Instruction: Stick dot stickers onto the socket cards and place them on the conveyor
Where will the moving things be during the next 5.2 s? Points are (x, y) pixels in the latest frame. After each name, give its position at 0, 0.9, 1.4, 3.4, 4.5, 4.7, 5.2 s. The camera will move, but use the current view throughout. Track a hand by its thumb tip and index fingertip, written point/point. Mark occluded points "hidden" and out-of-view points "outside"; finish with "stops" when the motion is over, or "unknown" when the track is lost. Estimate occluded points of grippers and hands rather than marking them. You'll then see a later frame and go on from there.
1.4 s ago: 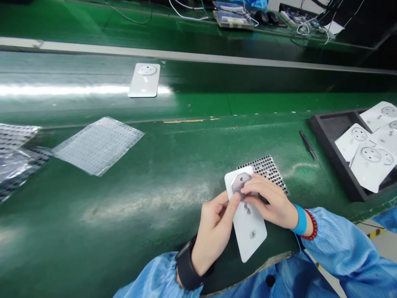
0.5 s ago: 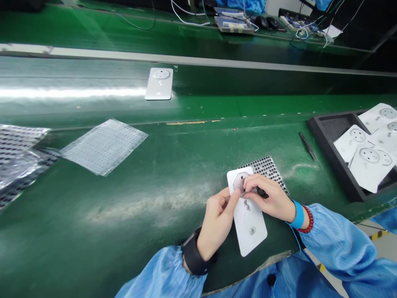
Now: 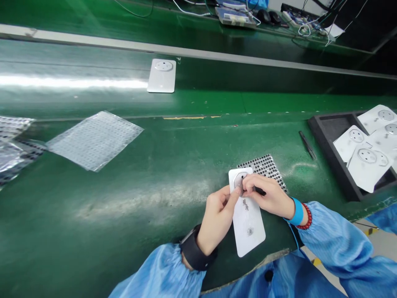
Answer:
white socket card: (247, 212) (238, 200) (219, 191) (224, 181) (239, 209) (237, 210) (238, 216)
small sheet of black dot stickers: (264, 172) (264, 172) (256, 184) (265, 169) (256, 160) stops
left hand: (246, 188)/(246, 198) (237, 182)/(238, 181) (213, 171)/(198, 154) (222, 182)/(187, 152) (238, 202)/(241, 190) (237, 200)/(239, 189) (240, 199)/(241, 192)
right hand: (245, 190)/(252, 199) (277, 157)/(277, 159) (254, 185)/(251, 167) (256, 165)/(252, 170) (252, 200)/(238, 197) (250, 202)/(237, 197) (256, 197)/(263, 176)

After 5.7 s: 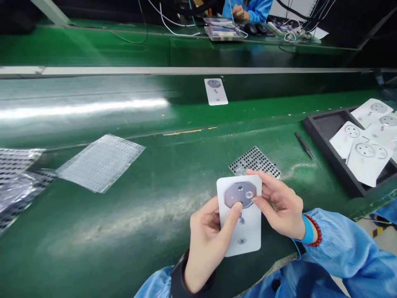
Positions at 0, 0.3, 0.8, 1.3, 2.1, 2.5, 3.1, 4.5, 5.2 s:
white socket card: (240, 216) (241, 211) (241, 213) (243, 209) (243, 214) (243, 216) (246, 213) (206, 189) (142, 210)
white socket card: (216, 92) (216, 92) (216, 92) (216, 92) (216, 92) (216, 92) (216, 92) (252, 87) (178, 166)
left hand: (242, 205)/(242, 196) (241, 209)/(244, 200) (241, 212)/(244, 214) (242, 212)/(251, 205) (242, 213)/(247, 211) (242, 216)/(246, 221) (246, 205)/(250, 199) (196, 172)/(197, 168) (108, 202)/(54, 195)
right hand: (255, 201)/(258, 175) (246, 207)/(248, 172) (245, 211)/(247, 201) (245, 208)/(242, 196) (249, 209)/(239, 203) (247, 215)/(241, 211) (246, 203)/(241, 195) (253, 90)/(257, 90) (190, 176)/(196, 174)

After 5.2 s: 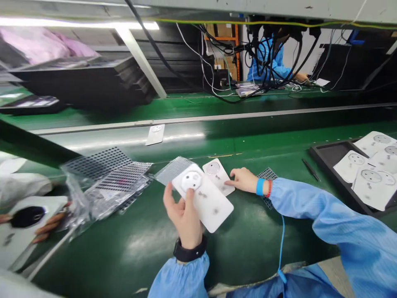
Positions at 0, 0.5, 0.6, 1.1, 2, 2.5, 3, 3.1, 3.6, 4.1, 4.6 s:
white socket card: (203, 197) (257, 224) (258, 225) (263, 231) (266, 216) (263, 210) (262, 210) (262, 209) (251, 200) (238, 196) (259, 206)
small sheet of black dot stickers: (268, 179) (268, 179) (268, 179) (268, 179) (268, 179) (268, 179) (268, 179) (268, 179) (268, 179) (264, 181) (260, 183)
left hand: (195, 187)/(171, 183) (253, 220)/(251, 213) (256, 222)/(254, 217) (263, 229)/(265, 231) (258, 205)/(262, 203) (262, 195)/(262, 196) (260, 194)/(260, 198) (259, 194)/(260, 197) (249, 186)/(245, 186) (232, 184)/(232, 185) (258, 194)/(260, 196)
right hand: (225, 184)/(228, 183) (259, 218)/(257, 208) (261, 221)/(262, 213) (268, 229)/(271, 230) (269, 203)/(269, 188) (261, 197)/(259, 198) (260, 197)/(259, 197) (260, 197)/(260, 197) (283, 175)/(282, 177) (264, 194)/(262, 193) (261, 196)/(257, 195)

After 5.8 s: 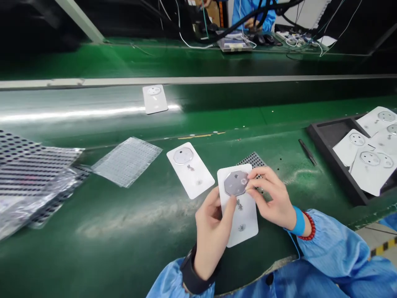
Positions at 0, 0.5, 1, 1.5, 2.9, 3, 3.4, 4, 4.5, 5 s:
white socket card: (238, 204) (243, 211) (244, 213) (243, 209) (248, 212) (247, 212) (247, 212) (246, 211) (246, 213) (246, 209)
left hand: (238, 196)/(235, 186) (242, 205)/(241, 193) (240, 204)/(239, 192) (242, 206)/(243, 202) (245, 213)/(250, 210) (245, 213)/(249, 212) (246, 213)/(248, 214) (245, 212)/(247, 215) (244, 210)/(246, 212) (244, 198)/(245, 193)
right hand: (253, 187)/(249, 191) (251, 197)/(243, 199) (253, 203)/(241, 198) (247, 207)/(245, 193) (249, 208)/(247, 204) (251, 210)/(248, 205) (252, 210)/(249, 209) (252, 212)/(249, 209) (250, 207)/(247, 203) (250, 203)/(244, 200)

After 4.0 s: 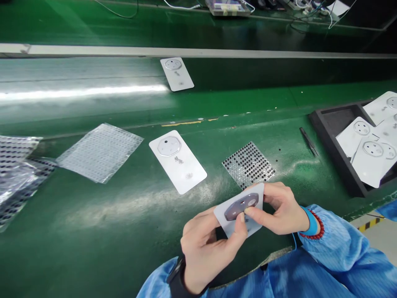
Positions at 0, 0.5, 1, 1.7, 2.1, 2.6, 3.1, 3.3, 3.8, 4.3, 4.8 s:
white socket card: (241, 212) (241, 213) (241, 208) (245, 206) (246, 210) (249, 207) (245, 204) (245, 204) (245, 202) (246, 202) (148, 212)
left hand: (239, 213)/(242, 216) (239, 209)/(240, 211) (238, 197)/(240, 190) (243, 191)/(243, 186) (243, 190)/(243, 186) (243, 187)/(243, 183) (240, 185)/(241, 181) (240, 184)/(241, 183) (241, 183)/(241, 185) (243, 182)/(241, 181) (128, 197)/(122, 195)
right hand: (247, 212)/(244, 209) (245, 207)/(241, 202) (245, 201)/(238, 199) (244, 190)/(241, 193) (244, 189)/(240, 193) (245, 186)/(242, 189) (242, 190)/(242, 190) (243, 186)/(243, 190) (244, 184)/(245, 192) (243, 184)/(242, 191) (257, 177)/(251, 172)

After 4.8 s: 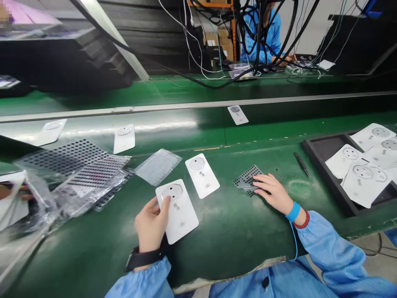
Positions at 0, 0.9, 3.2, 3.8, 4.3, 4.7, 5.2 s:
white socket card: (238, 115) (238, 115) (261, 103) (265, 191) (250, 204) (250, 203) (252, 206)
left hand: (167, 197)/(163, 196) (246, 189)/(248, 195) (262, 107)/(258, 107) (266, 191)/(257, 179) (256, 204)/(256, 194) (255, 205)/(253, 194) (252, 200)/(252, 193)
right hand: (256, 190)/(252, 186) (247, 196)/(242, 199) (282, 169)/(277, 171) (267, 181)/(264, 183) (259, 192)/(254, 194) (260, 200)/(251, 196) (259, 197)/(263, 176)

